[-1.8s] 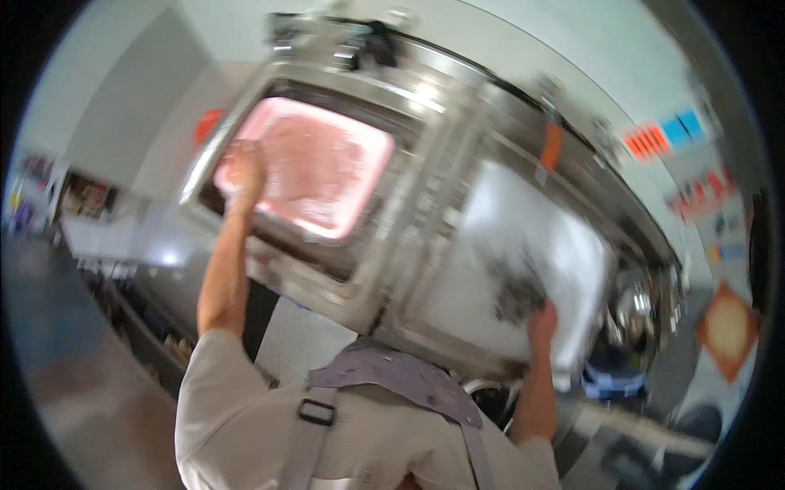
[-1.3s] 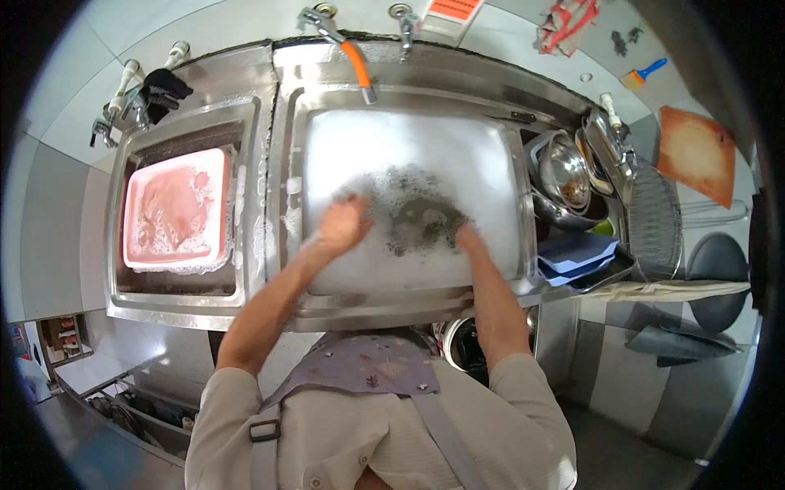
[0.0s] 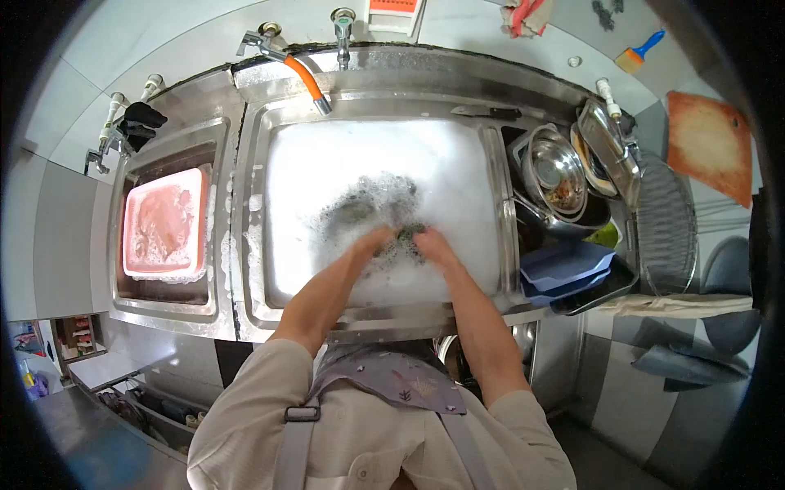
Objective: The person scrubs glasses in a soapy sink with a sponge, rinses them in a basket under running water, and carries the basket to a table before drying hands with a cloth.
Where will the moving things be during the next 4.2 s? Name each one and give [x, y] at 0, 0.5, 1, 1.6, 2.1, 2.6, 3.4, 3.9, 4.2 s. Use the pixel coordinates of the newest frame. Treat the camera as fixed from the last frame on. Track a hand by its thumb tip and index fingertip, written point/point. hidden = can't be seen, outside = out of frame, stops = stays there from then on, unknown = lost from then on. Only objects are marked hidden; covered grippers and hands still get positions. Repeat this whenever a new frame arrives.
green striped sponge: hidden [408, 236] [406, 197] [400, 200] [382, 230] [380, 230] [387, 221] [385, 222] [392, 241]
clear drinking glass: hidden [392, 237] [389, 222] [385, 225] [368, 228] [364, 229] [370, 217] [371, 220] [373, 230]
left hand: [396, 230]/[395, 233] [393, 212]/[404, 213] [381, 199]/[390, 198] [377, 197]/[391, 203] [366, 201]/[375, 211] [378, 209]/[384, 217] [380, 199]/[382, 206] [383, 238]/[383, 204] [381, 246]/[378, 217]
right hand: [417, 242]/[417, 243] [419, 202]/[413, 213] [397, 191]/[410, 196] [397, 189]/[403, 202] [393, 231]/[395, 225] [391, 225]/[389, 206] [376, 221]/[384, 207] [376, 219]/[373, 222] [389, 231]/[385, 235]

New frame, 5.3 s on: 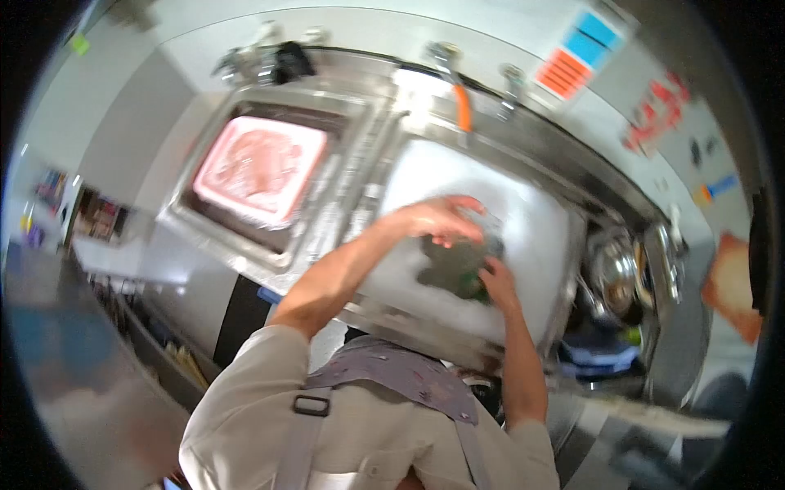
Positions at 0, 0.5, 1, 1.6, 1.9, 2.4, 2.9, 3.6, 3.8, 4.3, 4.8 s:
green striped sponge: [476, 285] [470, 271] [471, 260] [471, 260] [471, 260] [471, 260] [471, 260] hidden hidden hidden hidden
clear drinking glass: [472, 225] [332, 184] [216, 149] [235, 138] [248, 127] hidden hidden hidden hidden hidden hidden
left hand: [469, 236]/[475, 216] [349, 201]/[352, 169] [223, 152]/[227, 132] [244, 141]/[243, 125] [303, 173]/[307, 153] [414, 271]/[418, 263] [411, 296]/[415, 293] [486, 254]/[478, 251] [467, 260]/[462, 256] [381, 237]/[378, 214] [211, 187]/[196, 178]
right hand: [482, 271]/[483, 260] [480, 273]/[482, 261] [482, 284]/[485, 279] [489, 249]/[495, 247] [448, 233]/[449, 233] [445, 292]/[448, 290] [464, 289]/[464, 286] [489, 245]/[482, 248] [494, 262]/[495, 265] [460, 248]/[468, 228] [280, 194]/[302, 168]

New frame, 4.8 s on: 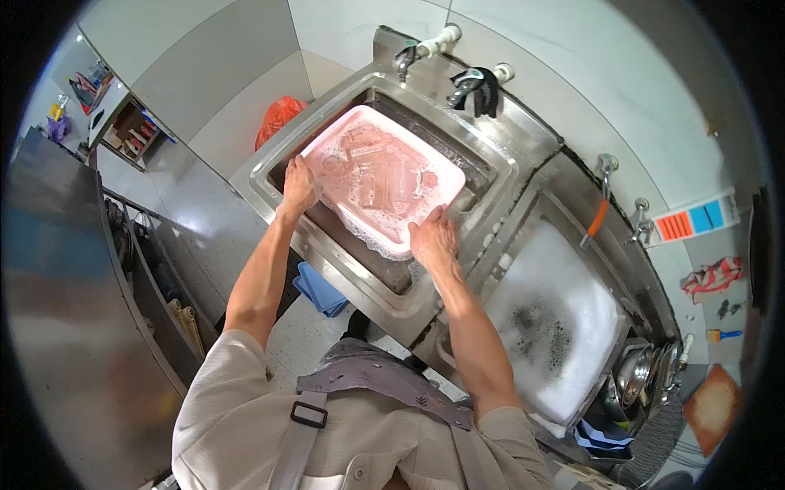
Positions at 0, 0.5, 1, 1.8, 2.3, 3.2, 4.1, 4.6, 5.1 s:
left hand: [320, 177]/[303, 158] [309, 176]/[307, 174] [310, 181]/[312, 172] [325, 197]/[325, 196] [326, 199]/[327, 192] [324, 198]/[320, 187] [317, 197]/[312, 178] [324, 201]/[318, 191] [345, 188]/[344, 179]
right hand: [415, 228]/[446, 209] [446, 196]/[466, 176] [417, 223]/[421, 203] [414, 242]/[415, 246] [407, 243]/[412, 239] [454, 162]/[458, 147] [456, 184]/[459, 181] [452, 175]/[455, 176] [450, 143]/[460, 140]

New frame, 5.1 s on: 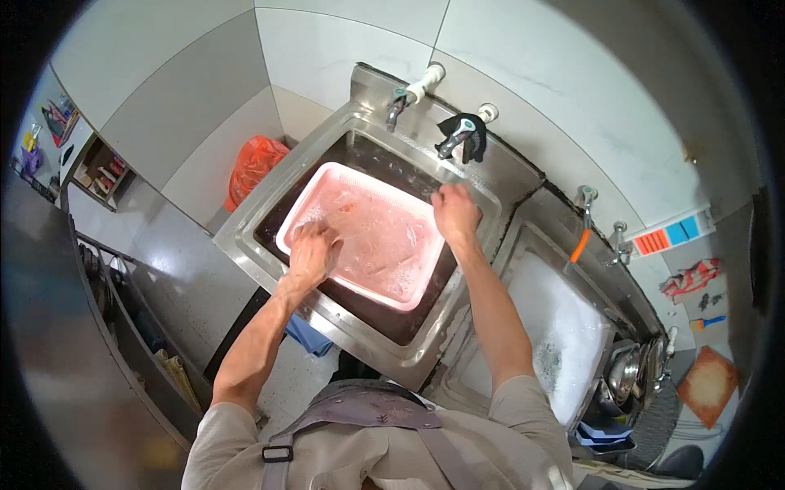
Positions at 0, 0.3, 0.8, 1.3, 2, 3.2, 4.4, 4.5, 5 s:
left hand: [339, 247]/[336, 237] [389, 223]/[387, 210] [416, 161]/[425, 165] [407, 167]/[423, 163] [387, 237]/[389, 214] [398, 233]/[404, 214] [336, 250]/[336, 230] [319, 241]/[314, 220] [314, 241]/[304, 241]
right hand: [440, 193]/[449, 188] [449, 136]/[470, 135] [451, 162]/[440, 163] [429, 143]/[421, 157] [394, 218]/[395, 207] [398, 232]/[405, 212] [399, 217]/[407, 197] [417, 220]/[423, 205] [431, 219]/[433, 213]

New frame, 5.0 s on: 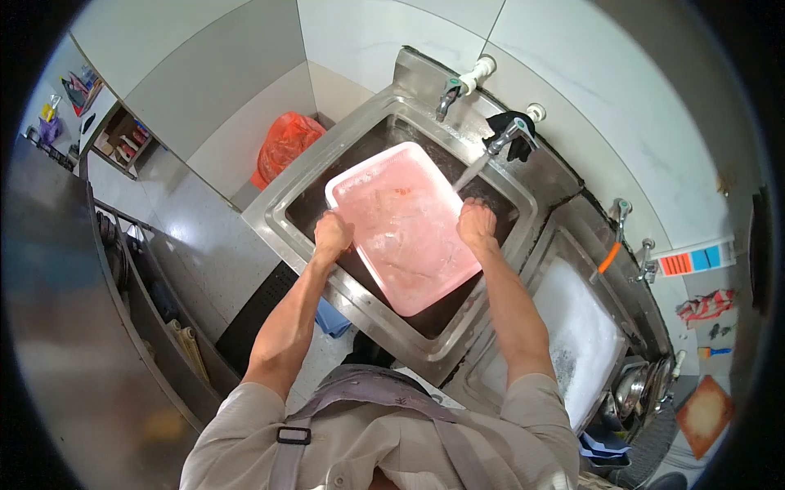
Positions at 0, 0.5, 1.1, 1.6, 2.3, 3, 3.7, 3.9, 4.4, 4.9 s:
pink perforated basket with glasses: [406, 227] [408, 220] [417, 218] [428, 227] [366, 275] [317, 260] [322, 256] [325, 254] [330, 254] [335, 261]
pink basket nested with pink basin: hidden hidden hidden hidden [448, 212] [408, 217] [425, 215] [413, 214] [420, 216] [430, 225]
left hand: [348, 225]/[337, 223] [350, 222]/[348, 232] [353, 203]/[343, 203] [346, 184]/[345, 186] [273, 231]/[271, 228] [238, 250]/[240, 241] [241, 244]/[242, 235] [241, 243]/[243, 233] [246, 244]/[248, 233] [259, 261]/[263, 244]
right hand: [469, 213]/[471, 208] [473, 205]/[478, 200] [468, 211]/[477, 204] [479, 211]/[488, 203] [413, 234]/[418, 226] [455, 235]/[469, 225] [463, 209]/[477, 199] [459, 214]/[472, 214] [466, 224]/[470, 223] [481, 214]/[484, 204]

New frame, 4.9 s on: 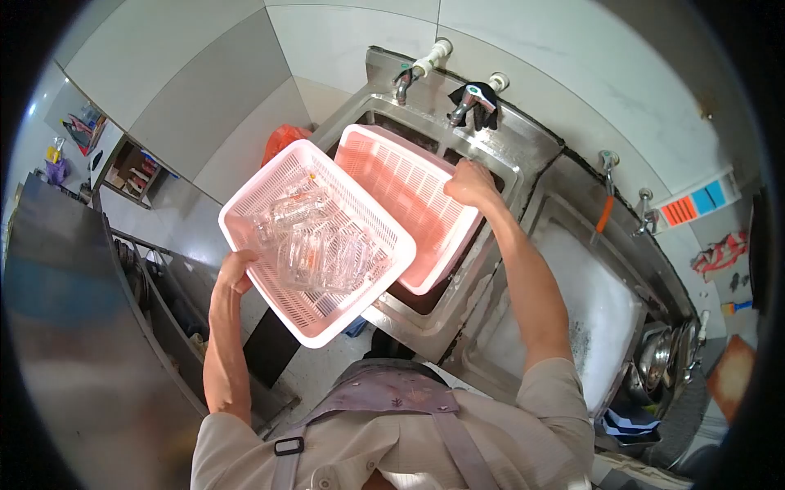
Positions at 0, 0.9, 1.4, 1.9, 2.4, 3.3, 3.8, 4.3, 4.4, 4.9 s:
pink perforated basket with glasses: [315, 241] [271, 259] [259, 268] [264, 272] [264, 272] [269, 272] [270, 273] [259, 275] stops
pink basket nested with pink basin: [407, 202] [370, 205] [378, 208] [385, 216] [394, 205] [376, 196] [381, 201] [385, 210] [388, 215] [453, 253]
left hand: [255, 253]/[260, 240] [215, 282]/[225, 265] [204, 295]/[212, 278] [209, 301]/[217, 284] [211, 307]/[218, 291] [214, 305]/[222, 288] [215, 304]/[224, 288] [208, 307]/[216, 290] stops
right hand: [455, 185]/[460, 176] [405, 256]/[404, 226] [400, 273]/[393, 257] [453, 204]/[459, 212] [452, 224]/[438, 227] [425, 203]/[429, 204] [426, 192]/[432, 192] [437, 210]/[459, 202] [443, 218]/[464, 208] [534, 317]/[540, 300]

